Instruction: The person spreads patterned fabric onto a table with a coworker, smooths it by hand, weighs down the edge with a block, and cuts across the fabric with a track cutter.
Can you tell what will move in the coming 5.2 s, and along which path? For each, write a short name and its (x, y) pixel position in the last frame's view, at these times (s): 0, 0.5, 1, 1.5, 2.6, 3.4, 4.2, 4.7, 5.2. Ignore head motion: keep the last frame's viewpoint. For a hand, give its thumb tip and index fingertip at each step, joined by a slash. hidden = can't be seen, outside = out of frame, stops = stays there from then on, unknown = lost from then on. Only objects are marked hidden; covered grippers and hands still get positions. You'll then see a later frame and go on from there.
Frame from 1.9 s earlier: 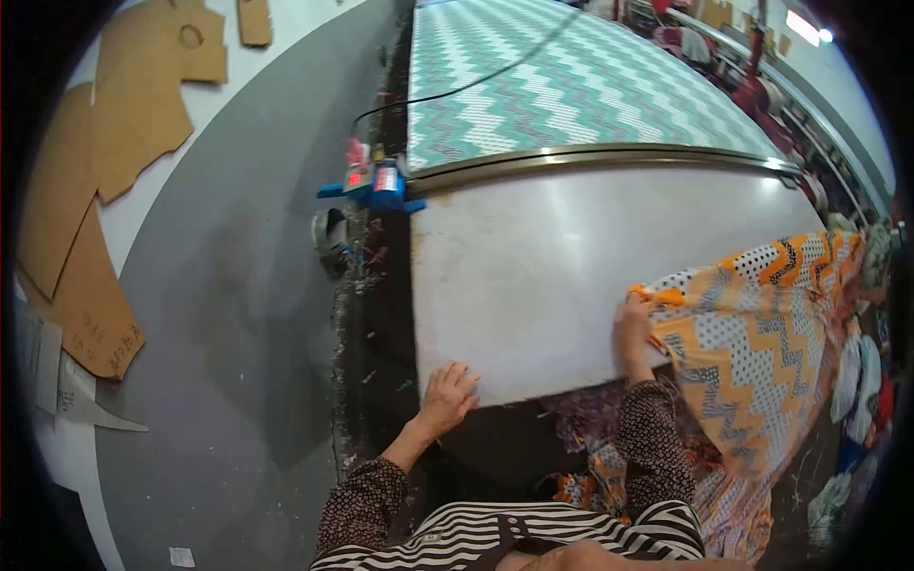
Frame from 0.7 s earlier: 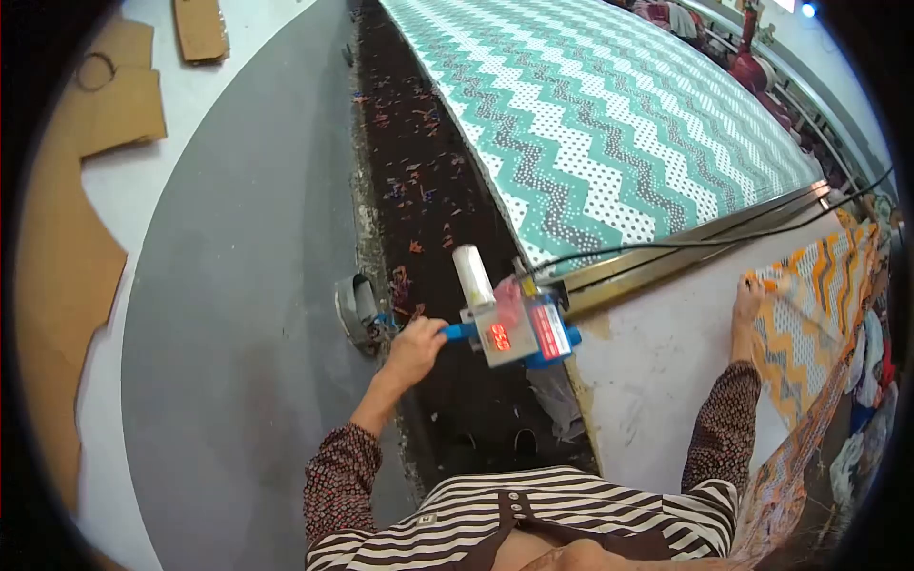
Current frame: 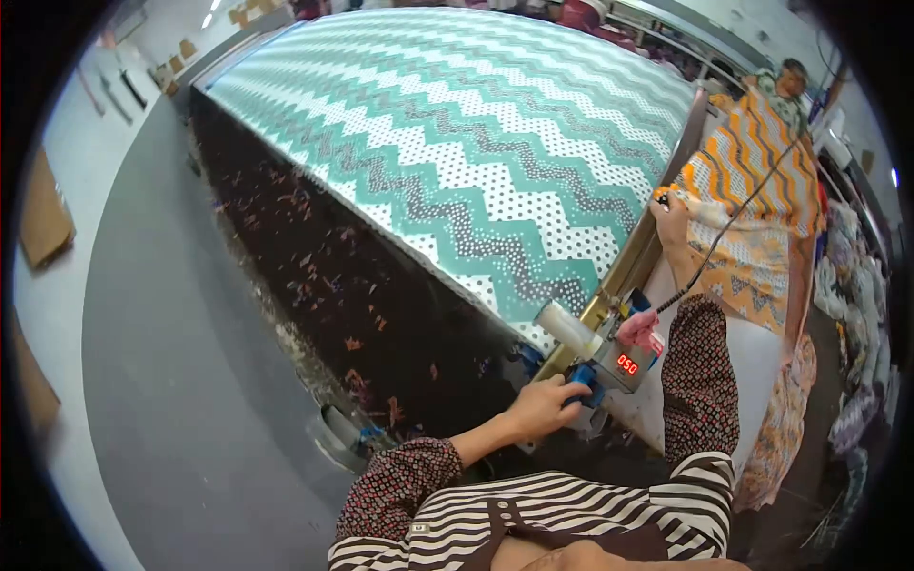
orange zigzag fabric: (750, 214) (683, 190) (677, 223) (662, 214) (620, 184) (619, 159) (522, 111) (468, 86) (397, 73)
track cutter with blue handle: (614, 354) (572, 393) (565, 392) (565, 392) (565, 392) (565, 392) hidden hidden hidden
left hand: (576, 406)/(586, 390) (514, 462)/(541, 456) (510, 239)/(512, 242) (549, 227)/(551, 232) (441, 188)/(437, 189) (442, 154)/(447, 158) (320, 164)/(317, 151) (318, 163)/(316, 150) (288, 135)/(289, 127)
right hand: (654, 194)/(659, 189) (597, 213)/(603, 207) (543, 277)/(523, 257) (556, 267)/(543, 243) (353, 98)/(354, 77) (445, 171)/(458, 154) (446, 184)/(448, 181) (415, 125)/(412, 125) (366, 118)/(367, 120)

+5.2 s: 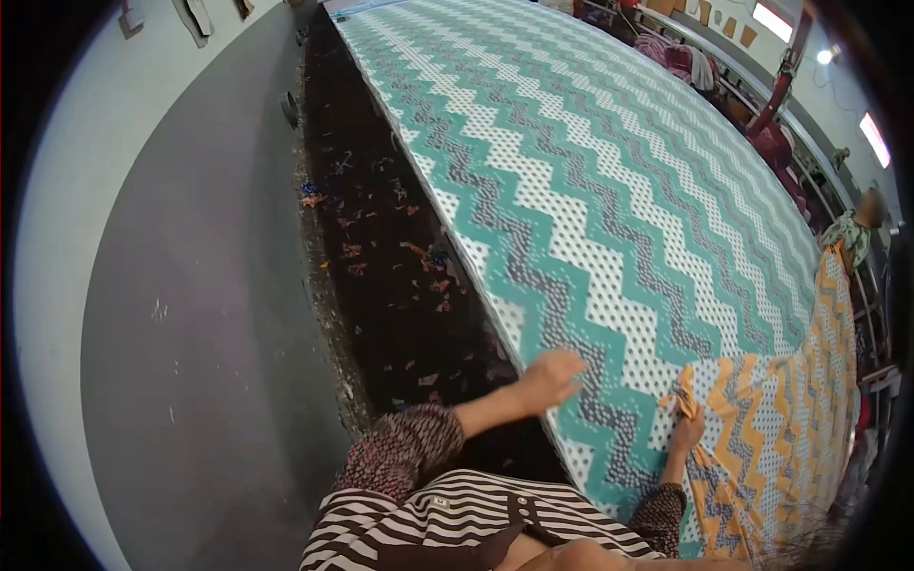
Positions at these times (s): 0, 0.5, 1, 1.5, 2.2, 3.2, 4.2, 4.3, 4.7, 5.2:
orange zigzag fabric: (778, 435) (787, 362) (583, 108) (567, 77) (483, 22) (396, 1) outside outside stops
left hand: (578, 387)/(586, 365) (480, 277)/(487, 250) (427, 129)/(432, 114) (377, 103)/(385, 101) (354, 54)/(357, 49) (311, 49)/(313, 49) (342, 19)/(349, 14) (342, 18)/(348, 13) (343, 16)/(347, 13) (352, 4)/(353, 6)
right hand: (690, 409)/(688, 410) (707, 360)/(696, 365) (501, 106)/(496, 102) (527, 110)/(525, 116) (463, 51)/(464, 52) (388, 13)/(389, 13) (362, 6)/(363, 7) (358, 6)/(359, 6) (359, 7)/(361, 7) (350, 3)/(351, 2)

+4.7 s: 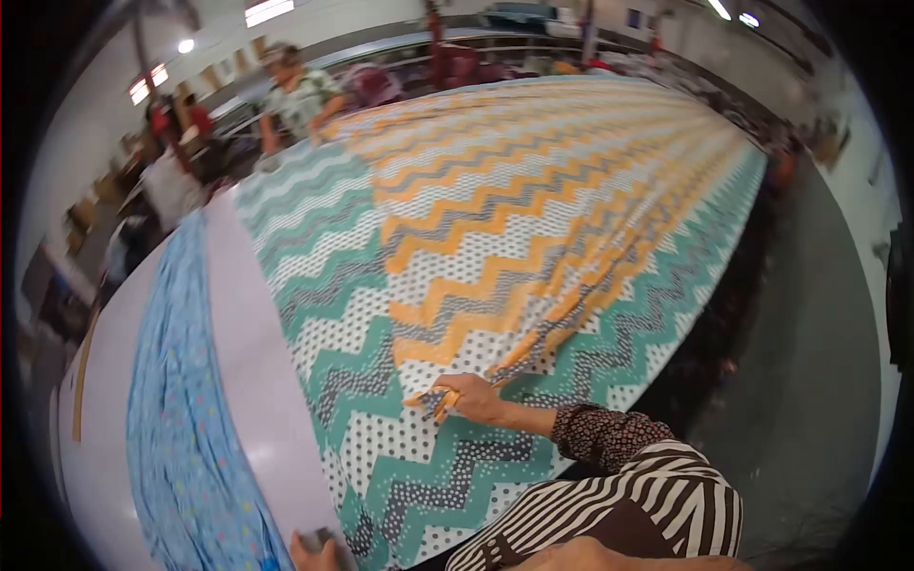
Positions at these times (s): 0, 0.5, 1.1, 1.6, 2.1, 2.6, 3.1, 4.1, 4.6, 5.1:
orange zigzag fabric: (521, 221) (560, 199) (624, 190) (619, 204) (542, 248) (488, 264) (467, 272) (470, 305) (491, 298) (465, 319)
gray weight block: (328, 548) hidden hidden hidden (303, 559) stops
left hand: (328, 546)/(294, 537) (447, 426)/(462, 415) (494, 400)/(477, 373) (501, 429)/(497, 411) (473, 471)/(463, 459) (340, 528)/(330, 514) (453, 503)/(444, 493) (449, 539)/(436, 528) (433, 530)/(422, 517) (322, 527)/(307, 520)
right hand: (442, 399)/(434, 391) (472, 422)/(466, 416) (668, 248)/(651, 246) (609, 349)/(596, 341) (585, 307)/(575, 309) (620, 217)/(610, 214) (504, 355)/(500, 351) (629, 329)/(618, 317) (626, 318)/(615, 318) (619, 246)/(610, 238)

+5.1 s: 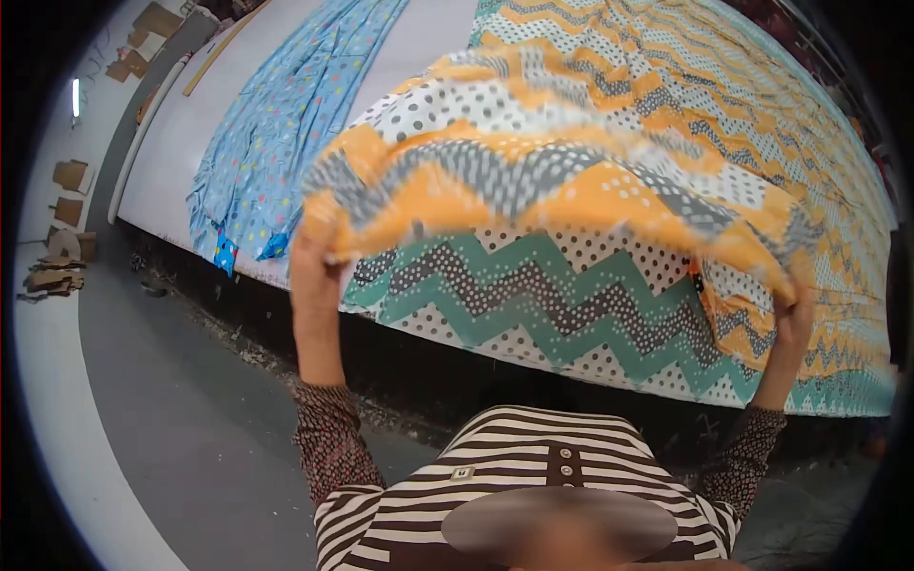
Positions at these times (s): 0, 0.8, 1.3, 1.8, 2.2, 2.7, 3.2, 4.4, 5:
orange zigzag fabric: (628, 150) (614, 215) (584, 185) (575, 189) (586, 199) (573, 195) (566, 184) (589, 177) (624, 142)
left hand: (328, 218)/(324, 206) (403, 309)/(399, 298) (394, 315)/(389, 308) (387, 312)/(373, 304) (383, 312)/(372, 303) (384, 313)/(368, 302) (380, 312)/(370, 306) (364, 305)/(361, 296) (437, 159)/(428, 150)
right hand: (795, 272)/(795, 257) (703, 369)/(705, 360) (712, 361)/(712, 361) (708, 371)/(709, 373) (698, 372)/(699, 373) stops

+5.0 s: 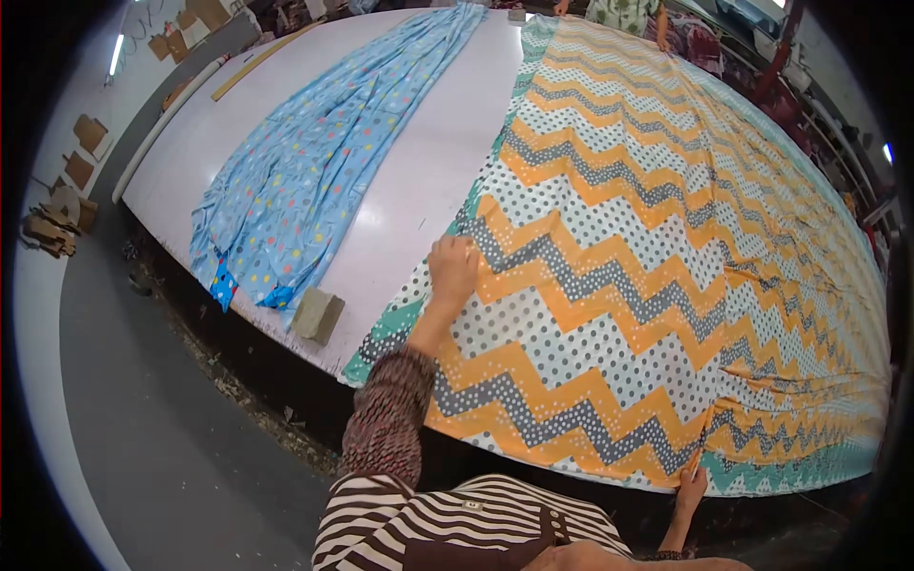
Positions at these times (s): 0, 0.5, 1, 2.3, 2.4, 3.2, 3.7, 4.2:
orange zigzag fabric: (657, 264) (654, 257) (632, 277) (644, 350) (657, 356) (730, 337) (761, 327) (770, 398)
gray weight block: (317, 315) (317, 315) (317, 315) (445, 390) stops
left hand: (476, 254)/(469, 242) (467, 221)/(466, 206) (476, 343)/(469, 307) (518, 428)/(532, 414) (557, 462)/(571, 452) (661, 484)/(661, 479) (671, 494)/(672, 484) (661, 488)/(662, 485)
right hand: (687, 471)/(686, 473) (688, 469)/(689, 469) (689, 470)/(689, 470) (686, 470)/(687, 469) (689, 472)/(689, 470) (688, 477)/(688, 478) (806, 382)/(799, 369) (786, 467)/(783, 464)

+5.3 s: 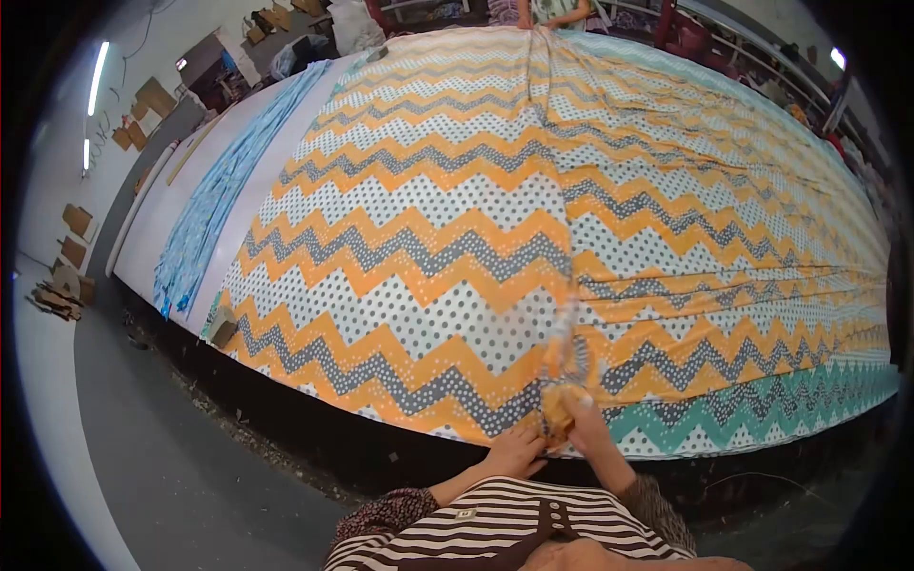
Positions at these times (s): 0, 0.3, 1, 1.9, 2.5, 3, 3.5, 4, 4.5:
orange zigzag fabric: (543, 236) (574, 255) (707, 337) (732, 264) (819, 333) (808, 345) (814, 327) (860, 329) (848, 342)
left hand: (544, 460)/(548, 443) (558, 458)/(547, 448) (533, 453)/(534, 449) (739, 455)/(745, 437) (738, 448)/(739, 442) (732, 447)/(733, 445) (824, 415)/(828, 409) (829, 427)/(831, 420) (827, 427)/(828, 423)
right hand: (566, 394)/(557, 396) (766, 267)/(752, 254) (761, 423)/(758, 420) (782, 359)/(772, 352) (869, 381)/(867, 372) (835, 409)/(833, 409) (830, 414)/(830, 417) (877, 338)/(875, 334) (865, 396)/(863, 394)

